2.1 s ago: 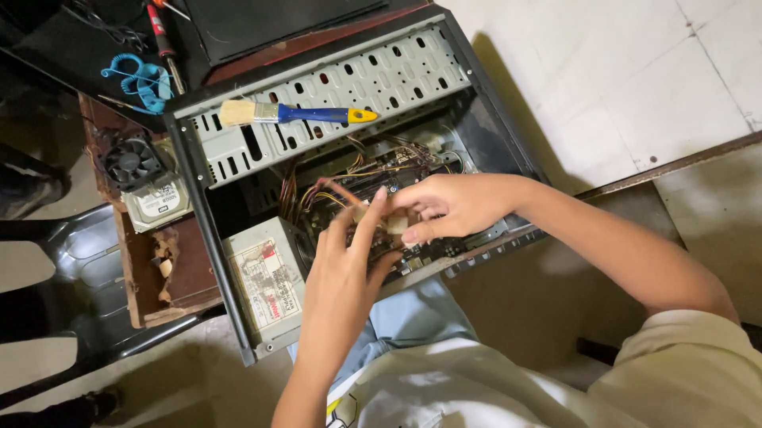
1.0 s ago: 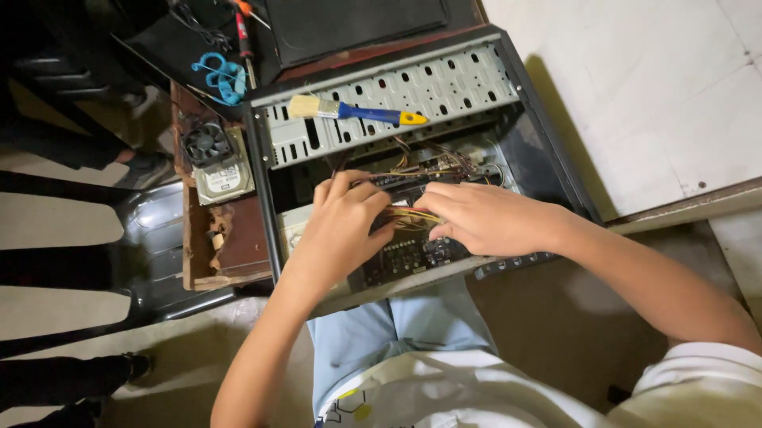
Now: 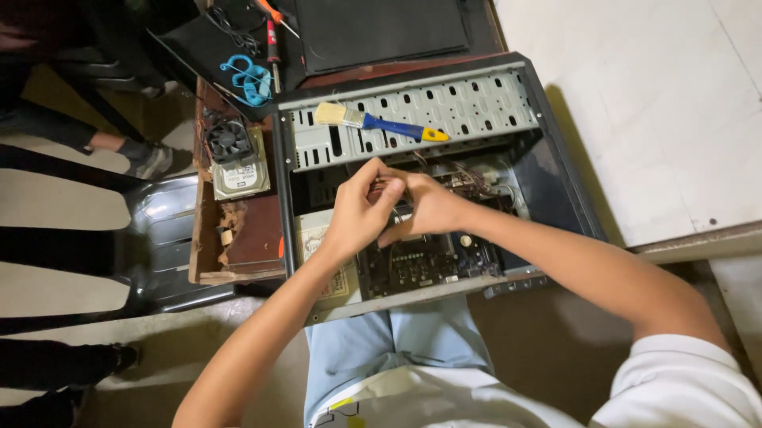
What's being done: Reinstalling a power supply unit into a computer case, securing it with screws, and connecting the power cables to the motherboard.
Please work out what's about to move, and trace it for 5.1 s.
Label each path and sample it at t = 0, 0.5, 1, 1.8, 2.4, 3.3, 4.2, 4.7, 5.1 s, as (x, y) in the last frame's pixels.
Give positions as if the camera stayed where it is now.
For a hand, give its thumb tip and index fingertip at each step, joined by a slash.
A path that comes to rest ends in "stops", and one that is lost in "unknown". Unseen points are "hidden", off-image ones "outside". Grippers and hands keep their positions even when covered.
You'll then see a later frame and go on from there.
multicolored power supply cable bundle: (381, 188) (388, 196) (384, 178) (417, 164) (423, 164) (408, 172) (411, 156) (373, 168) (364, 170)
left hand: (400, 183)/(395, 187) (413, 188)/(403, 180) (399, 177)/(383, 168) (413, 214)/(380, 186) (419, 208)/(402, 189) (402, 189)/(381, 189) (396, 176)/(380, 171) (398, 164)/(391, 156) (392, 157)/(399, 166)
right hand: (372, 251)/(363, 193) (387, 217)/(375, 211) (374, 197)/(392, 214) (393, 162)/(401, 194) (407, 157)/(381, 154) (444, 170)/(451, 165) (434, 157)/(439, 162) (436, 155)/(439, 163) (440, 165)/(445, 173)

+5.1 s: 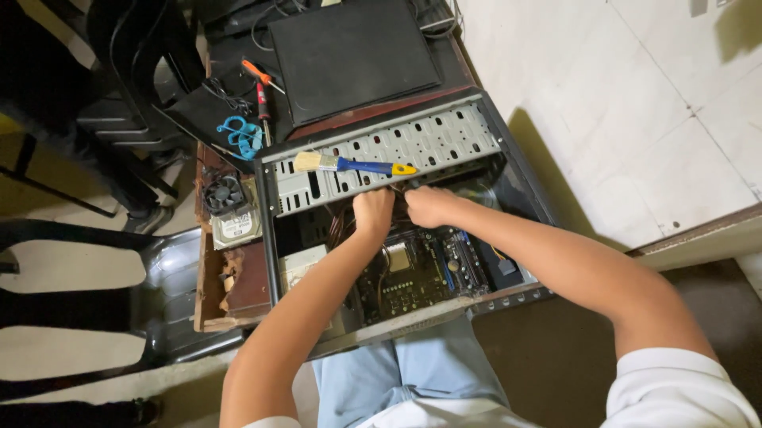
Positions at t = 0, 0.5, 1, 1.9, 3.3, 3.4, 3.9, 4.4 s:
multicolored power supply cable bundle: (341, 219) (342, 224) (347, 229) (336, 240) stops
thin red and white cable: hidden hidden hidden hidden (457, 224) (459, 225) (463, 233) (479, 246)
left hand: (372, 202)/(379, 210) (379, 215)/(381, 220) (387, 216)/(391, 223) (419, 250)/(419, 249) (352, 332)/(353, 317) (350, 328)/(352, 315) stops
right hand: (411, 208)/(419, 215) (414, 205)/(425, 215) (437, 207)/(420, 206) (434, 217)/(430, 220) (497, 248)/(494, 247) (498, 251)/(496, 250) (493, 251)/(493, 248) (487, 221)/(484, 220)

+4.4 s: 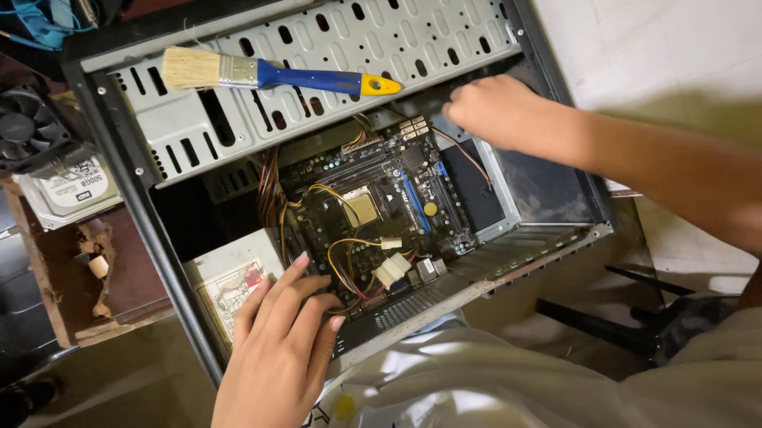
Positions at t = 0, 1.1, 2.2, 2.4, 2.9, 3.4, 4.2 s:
thin red and white cable: (464, 152) (448, 132) (443, 137) (445, 145) (448, 130) (458, 103) (460, 115)
thin green, white and black cable: (424, 107) (421, 150) stops
right hand: (475, 117)/(471, 116) (479, 177)/(471, 173) (468, 200)/(451, 197) (477, 209)/(474, 206) (487, 184)/(483, 179) (493, 125)/(494, 123) (484, 181)/(489, 177)

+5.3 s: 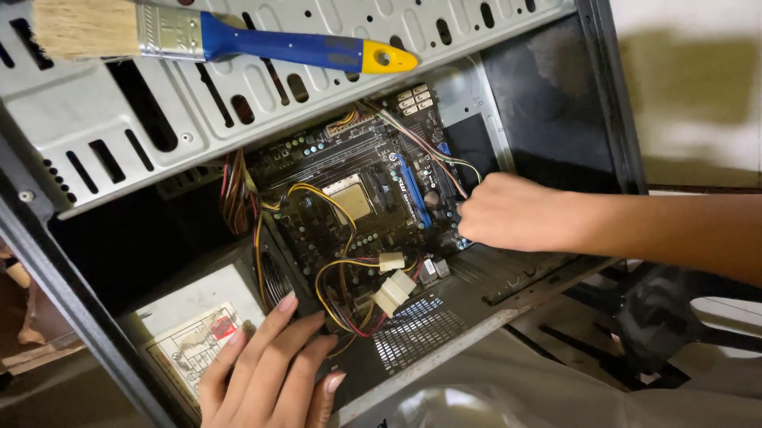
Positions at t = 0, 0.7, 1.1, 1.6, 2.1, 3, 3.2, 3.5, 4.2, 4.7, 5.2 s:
thin red and white cable: (431, 152) (424, 157) (426, 155) (427, 156) (427, 157) (429, 158) (430, 160) (446, 178) stops
thin green, white and black cable: (445, 157) (445, 157) (445, 157) (445, 157) (445, 157) (445, 157) (445, 157) (445, 157) (452, 150) stops
left hand: (342, 367)/(333, 351) (345, 365)/(335, 348) (344, 365)/(334, 347) (347, 368)/(336, 346) (348, 370)/(335, 347) (350, 372)/(339, 339) (349, 375)/(339, 343) (348, 381)/(339, 346) (347, 384)/(342, 350) (350, 382)/(342, 348) (352, 379)/(344, 345)
right hand: (480, 226)/(492, 227) (477, 232)/(488, 234) (478, 232)/(490, 234) (480, 232)/(489, 233) (482, 233)/(491, 231) (480, 236)/(488, 235) (484, 239)/(485, 238) (508, 185)/(472, 181) (501, 192)/(495, 187) (504, 187)/(504, 190) (500, 196)/(506, 195)

